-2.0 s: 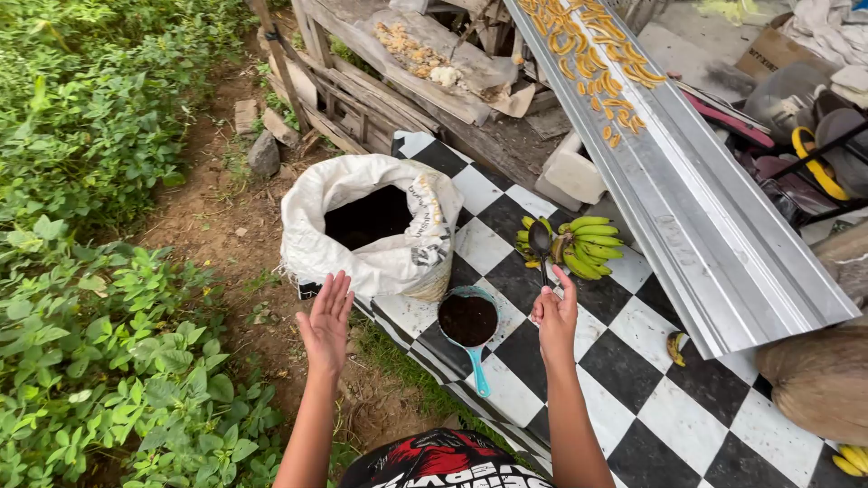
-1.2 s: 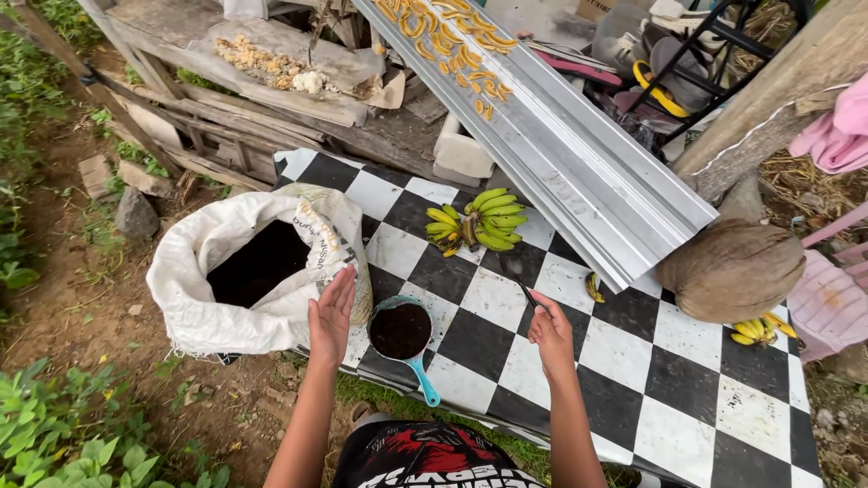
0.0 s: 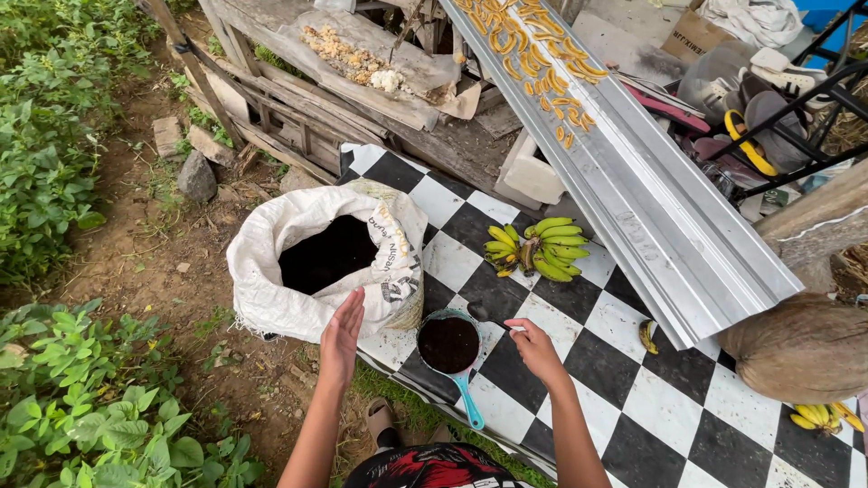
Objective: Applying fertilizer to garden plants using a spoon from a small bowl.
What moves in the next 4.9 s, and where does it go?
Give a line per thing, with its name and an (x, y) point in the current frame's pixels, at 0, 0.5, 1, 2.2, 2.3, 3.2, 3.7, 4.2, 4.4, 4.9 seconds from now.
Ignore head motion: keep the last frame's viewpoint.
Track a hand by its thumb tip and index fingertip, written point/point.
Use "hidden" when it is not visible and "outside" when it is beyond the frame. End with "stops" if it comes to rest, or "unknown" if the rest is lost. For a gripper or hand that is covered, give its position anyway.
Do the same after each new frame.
black plastic spoon: (495, 321) (484, 336) (460, 325) (481, 330) (480, 314) (478, 323) (462, 334) (449, 323) (459, 338) (471, 368)
left hand: (333, 313)/(354, 291) (336, 326)/(352, 305) (321, 340)/(335, 320) (378, 306)/(394, 286) (367, 305)/(381, 284) (360, 307)/(375, 286) (370, 312)/(385, 296) (345, 302)/(361, 285) (363, 310)/(380, 293) (388, 319)/(406, 305)
right hand: (512, 331)/(504, 325) (496, 337)/(493, 333) (470, 322)/(468, 319) (504, 342)/(500, 348) (505, 326)/(501, 330) (503, 332)/(510, 344) (473, 335)/(482, 342) (457, 324)/(466, 329) (472, 341)/(478, 346) (485, 376)/(490, 385)

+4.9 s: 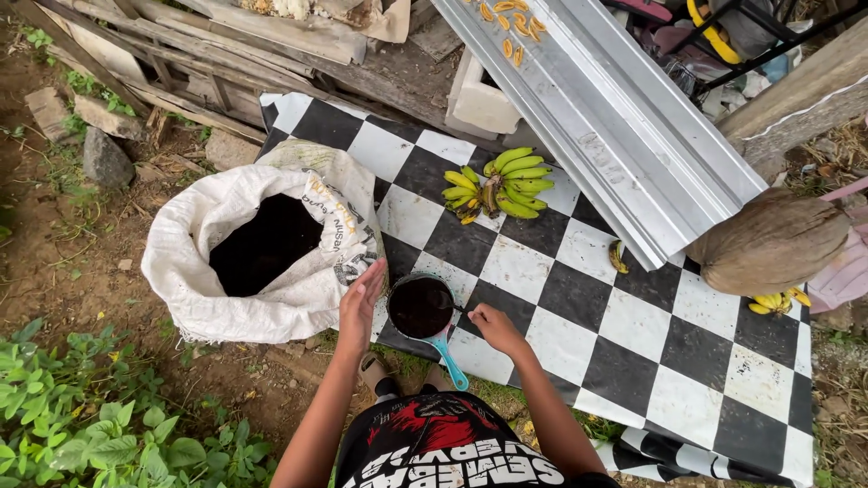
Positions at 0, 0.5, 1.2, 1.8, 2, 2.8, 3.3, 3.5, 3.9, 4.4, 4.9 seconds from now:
black plastic spoon: (454, 308) (439, 246) (444, 238) (452, 276) (433, 275) (233, 394) (116, 461) (74, 470) (8, 435) outside outside
left hand: (361, 282)/(377, 263) (316, 299)/(331, 275) (297, 313)/(309, 288) (302, 358)/(297, 324) (290, 379)/(289, 341) outside outside outside outside outside outside
right hand: (469, 313)/(475, 319) (467, 263)/(464, 272) (474, 260)/(471, 270) (482, 293)/(477, 301) (469, 293)/(459, 298) (280, 403)/(270, 409) (170, 468)/(162, 468) (128, 472)/(122, 474) (69, 438)/(63, 442) (6, 343)/outside outside

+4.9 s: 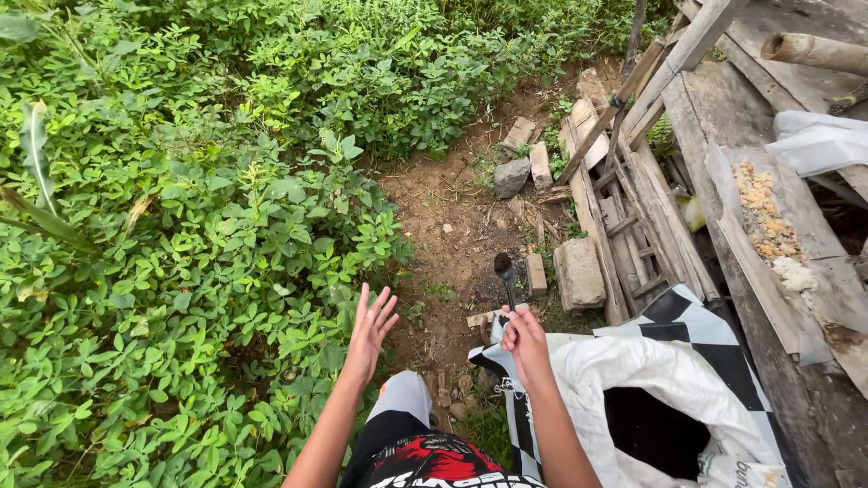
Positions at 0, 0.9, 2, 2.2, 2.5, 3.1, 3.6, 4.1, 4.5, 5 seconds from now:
black plastic spoon: (507, 282) (500, 171) (585, 110) (607, 106) (632, 115) (627, 71) (639, 37) (629, 9) outside outside
left hand: (370, 308)/(364, 282) (365, 175)/(373, 166) (452, 84)/(449, 75) (480, 77)/(487, 76) (498, 68)/(506, 72) (500, 44)/(507, 47) (522, 12)/(528, 15) outside outside outside
right hand: (513, 314)/(504, 308) (502, 198)/(496, 194) (582, 132)/(577, 129) (604, 127)/(598, 125) (624, 133)/(619, 130) (625, 89)/(620, 88) (637, 54)/(631, 54) (631, 24)/(625, 25) outside outside

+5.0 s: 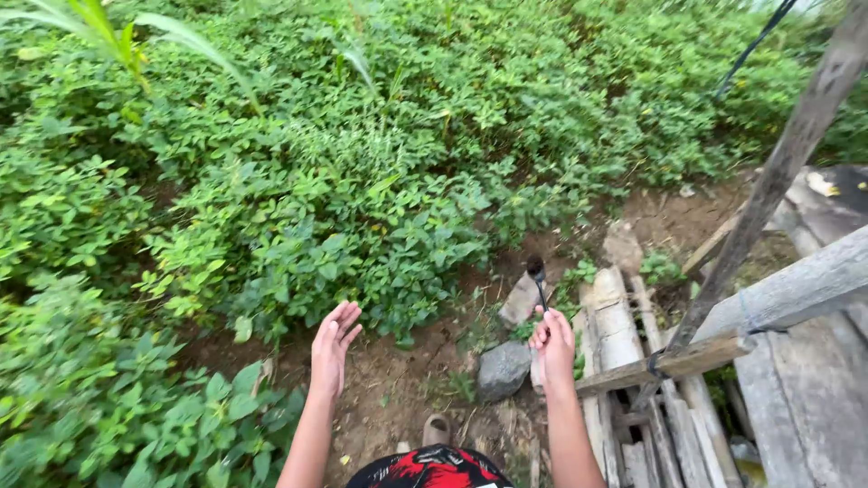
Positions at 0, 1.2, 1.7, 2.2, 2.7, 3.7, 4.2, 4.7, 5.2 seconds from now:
black plastic spoon: (540, 285) (432, 200) (378, 167) (354, 140) (345, 131) (398, 116) (396, 110) (372, 101) (352, 98)
left hand: (333, 321)/(345, 302) (282, 283)/(265, 267) (232, 251)/(227, 235) (212, 217)/(221, 206) (201, 206)/(209, 196) (245, 172)/(252, 163) (251, 165)/(258, 156) (233, 160)/(241, 154) (203, 147)/(214, 141)
right hand: (549, 313)/(538, 310) (448, 219)/(439, 220) (395, 185)/(387, 187) (369, 160)/(361, 162) (362, 148)/(354, 151) (413, 134)/(405, 135) (411, 128)/(403, 130) (389, 118)/(381, 119) (367, 117)/(360, 118)

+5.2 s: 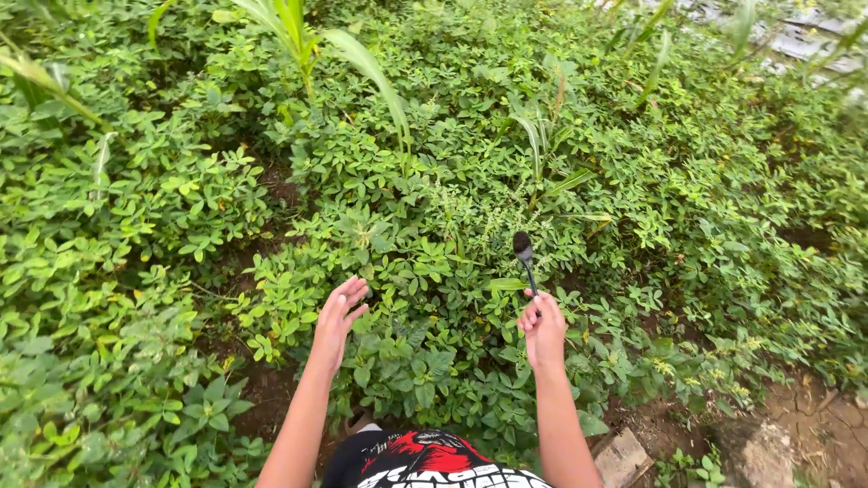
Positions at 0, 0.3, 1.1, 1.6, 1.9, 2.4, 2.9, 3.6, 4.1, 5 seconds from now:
black plastic spoon: (528, 264) (523, 271) (509, 277) (510, 276) (518, 272) (520, 272) (526, 273) (524, 280) (470, 266) (427, 285)
left hand: (342, 295)/(355, 278) (336, 287)/(351, 271) (315, 285)/(334, 272) (312, 288)/(327, 272) (313, 291)/(327, 275) (314, 296)/(331, 282) (332, 280)/(349, 268) (343, 275)/(358, 260) (329, 273)/(339, 262) (362, 285)/(364, 278)
right hand: (539, 297)/(528, 292) (535, 303)/(524, 296) (521, 307)/(509, 303) (524, 306)/(517, 312) (526, 304)/(522, 315) (529, 301)/(526, 310) (534, 304)/(530, 313) (537, 316)/(523, 318) (459, 297)/(457, 299) (425, 300)/(425, 302)

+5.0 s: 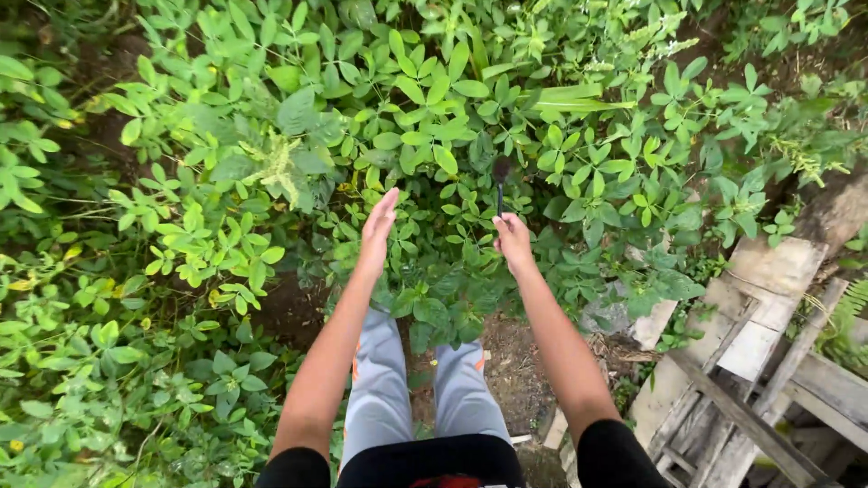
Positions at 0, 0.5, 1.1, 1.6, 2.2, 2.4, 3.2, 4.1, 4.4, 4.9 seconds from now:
black plastic spoon: (500, 190) (472, 137) (470, 117) (465, 144) (451, 179) (445, 180) (286, 204) outside outside outside
left hand: (392, 211)/(394, 190) (409, 164)/(407, 145) (407, 154)/(410, 144) (402, 157)/(405, 147) (338, 190)/(348, 180) (322, 191)/(337, 176) outside outside outside outside
right hand: (494, 217)/(494, 219) (475, 158)/(479, 162) (475, 133)/(475, 123) (465, 160)/(470, 147) (451, 201)/(461, 202) (447, 206)/(456, 209) (303, 253)/(304, 245) outside outside outside

